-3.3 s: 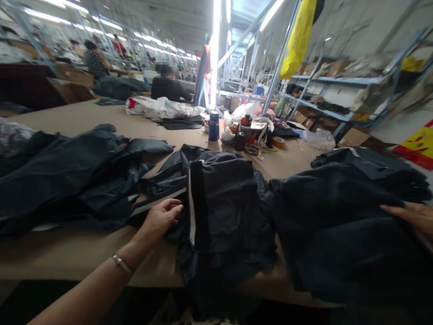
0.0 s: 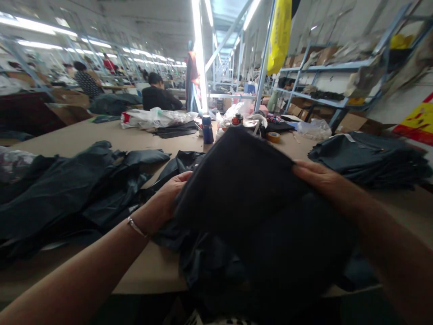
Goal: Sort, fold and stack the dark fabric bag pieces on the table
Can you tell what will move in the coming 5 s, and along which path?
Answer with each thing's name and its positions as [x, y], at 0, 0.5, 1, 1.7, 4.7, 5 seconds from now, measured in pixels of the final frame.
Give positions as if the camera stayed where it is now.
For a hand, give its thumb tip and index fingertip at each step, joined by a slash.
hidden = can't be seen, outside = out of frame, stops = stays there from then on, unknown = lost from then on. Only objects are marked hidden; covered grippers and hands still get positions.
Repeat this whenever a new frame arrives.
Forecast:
dark fabric bag piece: [264, 208] [326, 222] [326, 222] [326, 222] hidden hidden
dark fabric bag piece: hidden [217, 228] [209, 232] [219, 231] [278, 211] [349, 221]
left hand: [193, 185]/[193, 183] [168, 209]/[168, 194] [165, 195]/[171, 194] [200, 236]/[202, 239] unknown

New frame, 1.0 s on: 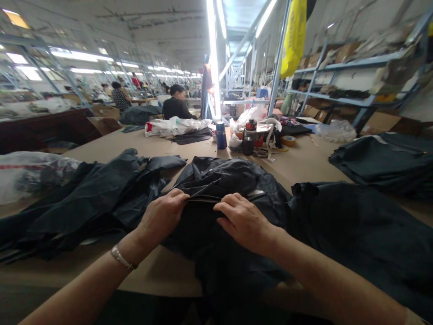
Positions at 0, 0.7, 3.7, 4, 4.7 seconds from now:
dark fabric bag piece: [227, 239] [236, 239] [303, 224] [387, 238] [406, 240]
left hand: [184, 200]/[189, 199] [217, 243]/[219, 246] unknown
right hand: [223, 220]/[216, 211] [226, 227]/[222, 229] [331, 186]/[315, 184] [430, 194]/outside [251, 200]/[252, 193]

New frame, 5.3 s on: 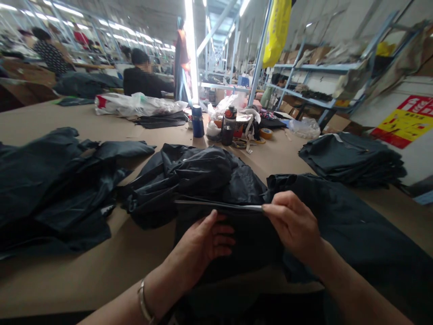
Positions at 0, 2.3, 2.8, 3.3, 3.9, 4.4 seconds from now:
dark fabric bag piece: [237, 244] [245, 228] [216, 234] [346, 213] [357, 216] [357, 216]
dark fabric bag piece: hidden hidden hidden [235, 213] [234, 211] [258, 242]
left hand: [221, 219]/[227, 223] [204, 189]/[207, 191] unknown
right hand: [266, 207]/[260, 205] [278, 253]/[299, 263] [250, 197]/[245, 202] [379, 175]/[383, 162] [294, 242]/[282, 225] [276, 216]/[270, 210]

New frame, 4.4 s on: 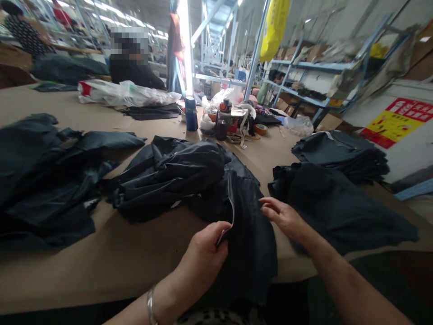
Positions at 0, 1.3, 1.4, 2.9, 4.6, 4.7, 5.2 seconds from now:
dark fabric bag piece: [247, 235] [241, 182] [232, 184] [223, 231] hidden hidden hidden
left hand: [223, 242]/[234, 231] [250, 233]/[246, 222] [253, 240]/[251, 234] [199, 206]/[204, 205] [202, 199]/[205, 196] [189, 197]/[191, 194] [143, 200]/[142, 195]
right hand: [265, 210]/[261, 204] [251, 228]/[254, 187] [242, 233]/[244, 200] unknown

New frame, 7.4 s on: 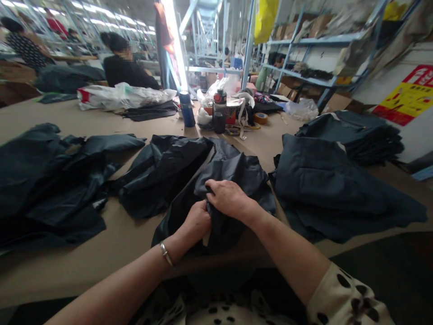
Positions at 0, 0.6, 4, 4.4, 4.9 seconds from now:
dark fabric bag piece: [220, 199] [247, 213] [253, 195] [341, 182] [348, 189]
left hand: [223, 215]/[221, 210] [235, 210]/[230, 221] [212, 166]/[212, 165] [216, 194]/[218, 193] [237, 215]/[245, 212]
right hand: [205, 195]/[204, 189] [280, 195]/[268, 178] [299, 153]/[288, 145] [367, 146]/[364, 142] [267, 227]/[266, 230]

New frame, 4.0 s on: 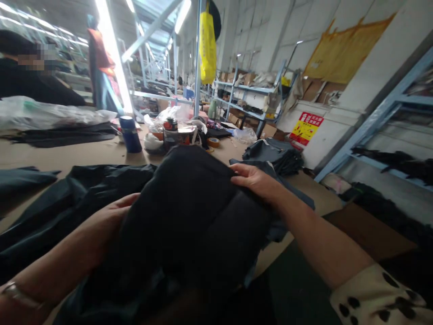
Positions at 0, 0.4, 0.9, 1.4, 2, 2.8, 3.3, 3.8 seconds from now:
dark fabric bag piece: [193, 226] [265, 197] [267, 203] stops
dark fabric bag piece: hidden hidden [205, 228] [197, 216] [180, 225] [165, 264] [141, 275] [147, 258]
left hand: [157, 202]/[158, 201] [165, 231]/[167, 229] [190, 247]/[199, 241] [186, 219]/[186, 230] [190, 225]/[186, 227] outside/[193, 317] [138, 228]/[133, 232] [130, 215]/[136, 221]
right hand: [233, 181]/[227, 174] [277, 169]/[275, 166] [224, 251]/[223, 254] [209, 203]/[200, 190] [194, 210]/[192, 205] unknown

